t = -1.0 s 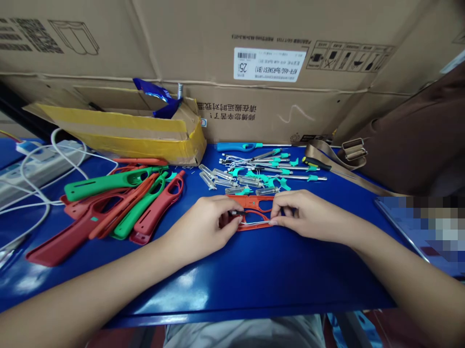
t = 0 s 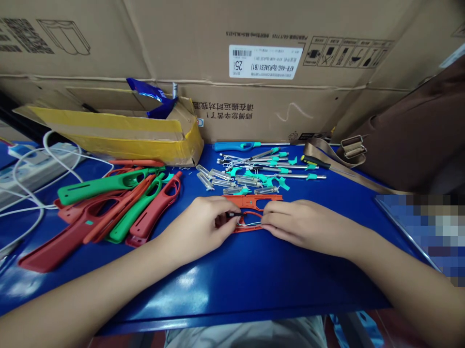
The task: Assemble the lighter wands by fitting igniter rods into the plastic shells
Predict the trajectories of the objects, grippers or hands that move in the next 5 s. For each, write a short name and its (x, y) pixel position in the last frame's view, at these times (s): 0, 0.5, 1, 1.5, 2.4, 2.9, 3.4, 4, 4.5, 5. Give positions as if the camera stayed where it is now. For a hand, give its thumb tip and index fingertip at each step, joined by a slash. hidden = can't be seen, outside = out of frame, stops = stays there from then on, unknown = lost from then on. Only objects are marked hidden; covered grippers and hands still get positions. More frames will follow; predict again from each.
metal igniter rod with wires and teal tip: hidden hidden (288, 221) (287, 220) (283, 217) stops
right hand: (267, 228)/(265, 230) (268, 226)/(265, 232) (274, 225)/(269, 227) (266, 226)/(272, 226) (274, 223)/(265, 226) (270, 225)/(263, 223) (270, 226)/(268, 229) (268, 223)/(266, 225) (264, 227)/(261, 223) (264, 218)/(261, 220)

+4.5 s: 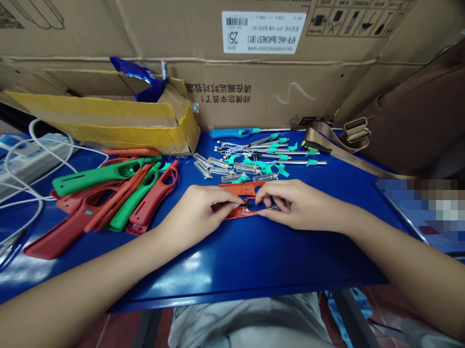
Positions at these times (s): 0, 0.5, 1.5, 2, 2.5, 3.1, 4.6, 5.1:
metal igniter rod with wires and teal tip: (276, 206) (278, 204) (295, 208) (305, 210) (305, 210) hidden hidden hidden
teal plastic trigger: (282, 171) (282, 171) (282, 171) (282, 171) (285, 162) (258, 209) stops
left hand: (236, 204)/(245, 207) (237, 213)/(247, 204) (241, 212)/(249, 210) (239, 215)/(250, 208) (243, 228)/(257, 214) (250, 216)/(250, 215) (245, 213)/(247, 214) (243, 215)/(248, 212)
right hand: (263, 213)/(259, 210) (263, 205)/(259, 207) (262, 210)/(255, 212) (286, 163)/(287, 167) (284, 160)/(289, 163) (251, 208)/(256, 199) (274, 211)/(280, 220) (270, 214)/(274, 222)

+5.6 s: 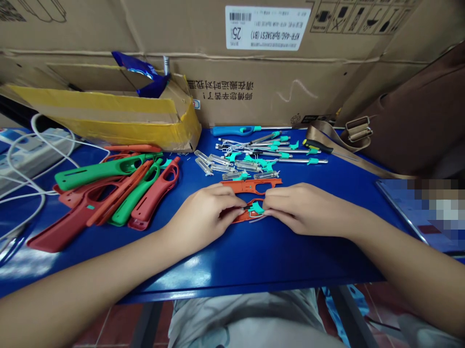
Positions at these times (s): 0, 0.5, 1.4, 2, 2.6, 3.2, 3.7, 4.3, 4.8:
left hand: (241, 209)/(248, 208) (235, 212)/(247, 211) (239, 212)/(255, 207) (240, 212)/(251, 209) (240, 218)/(246, 212) (248, 222)/(253, 211) (249, 227)/(253, 221) stops
right hand: (268, 213)/(271, 219) (267, 213)/(271, 218) (268, 214)/(274, 219) (268, 214)/(270, 218) (267, 223)/(261, 220) (277, 213)/(280, 214) (278, 215)/(282, 217) (273, 218)/(283, 218) (272, 219)/(282, 219)

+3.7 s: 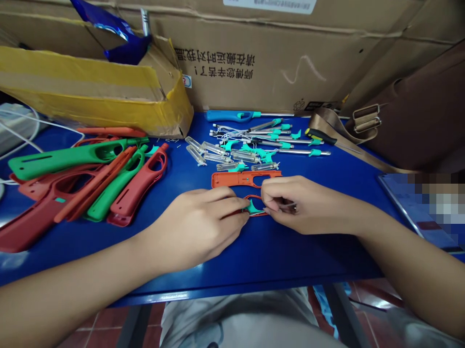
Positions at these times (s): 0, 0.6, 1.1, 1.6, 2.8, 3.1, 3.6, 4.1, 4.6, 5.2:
orange lighter shell half: (250, 210) (250, 213) (251, 214) (250, 213) (249, 214) (239, 215) (238, 213) (239, 210) (239, 209) (242, 203)
metal igniter rod with wires and teal tip: (288, 206) (286, 208) (285, 212) (293, 207) (284, 210) (279, 211) (283, 210) (284, 210) (284, 212) hidden
left hand: (245, 224)/(249, 217) (243, 226)/(251, 221) (246, 225)/(251, 219) (245, 222)/(250, 222) (246, 222)/(250, 222) (242, 200)/(244, 189) (221, 174)/(225, 170) (225, 179)/(222, 176) (229, 176)/(232, 175) (227, 172)/(228, 164)
right hand: (277, 210)/(281, 213) (272, 214)/(282, 214) (270, 215)/(282, 216) (281, 212)/(292, 215) (262, 217)/(281, 214) (266, 216)/(273, 216) (268, 217)/(277, 217) (269, 213)/(279, 217) (264, 214)/(276, 218) (267, 207)/(278, 211)

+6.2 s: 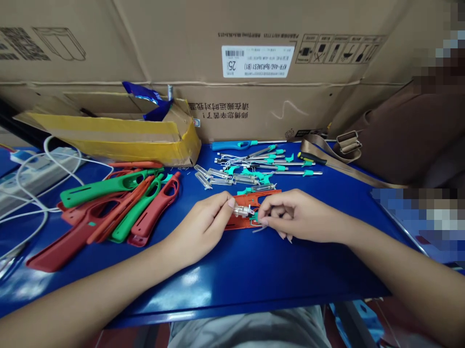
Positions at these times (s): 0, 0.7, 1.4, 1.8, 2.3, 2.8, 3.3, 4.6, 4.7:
clear lighter gas tank: (240, 210) (238, 202) (229, 214) (230, 217) (242, 224) (243, 226) (244, 228) stops
left hand: (237, 200)/(227, 221) (241, 209)/(246, 208) (245, 210)/(236, 223) (248, 219)/(230, 232) (246, 214)/(241, 225) (247, 214)/(240, 227) (250, 216)/(242, 229) (256, 219)/(244, 232) (256, 219)/(243, 232)
right hand: (259, 221)/(261, 225) (262, 230)/(260, 232) (260, 226)/(261, 227) (259, 227)/(263, 228) (258, 229)/(259, 232) (256, 226)/(258, 231) (257, 229)/(257, 232) stops

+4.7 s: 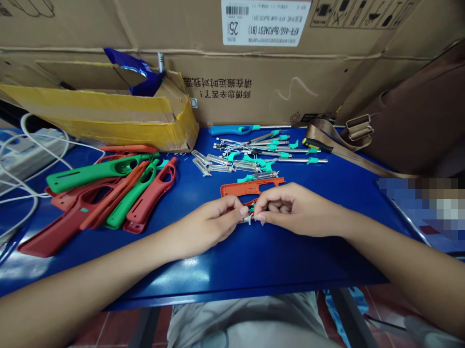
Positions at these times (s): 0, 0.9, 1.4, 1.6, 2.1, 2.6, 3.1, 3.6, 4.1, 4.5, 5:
teal plastic trigger: (252, 208) (251, 208) (252, 208) (252, 207) (257, 207) (258, 207) (256, 207) (251, 206) (252, 205) (256, 207) (262, 205)
clear lighter gas tank: (245, 218) (245, 218) (246, 219) (246, 218) (247, 206) (247, 206) (244, 203) (232, 208) (230, 205) (232, 210) (235, 209)
left hand: (256, 207)/(242, 220) (251, 207)/(242, 221) (253, 208)/(240, 224) (252, 208)/(242, 224) (247, 205)/(241, 218) (250, 204)/(242, 217) (246, 201)/(240, 214) (237, 207)/(235, 209) (231, 209)/(237, 205) (238, 218)/(239, 212) (235, 217)/(242, 211)
right hand: (256, 218)/(258, 222) (253, 218)/(256, 222) (254, 221)/(259, 226) (254, 218)/(257, 221) (257, 205)/(259, 209) (253, 205)/(257, 209) (257, 201)/(255, 199) (260, 218)/(250, 205) (261, 213)/(249, 202) (266, 215)/(254, 206) (272, 212)/(259, 205)

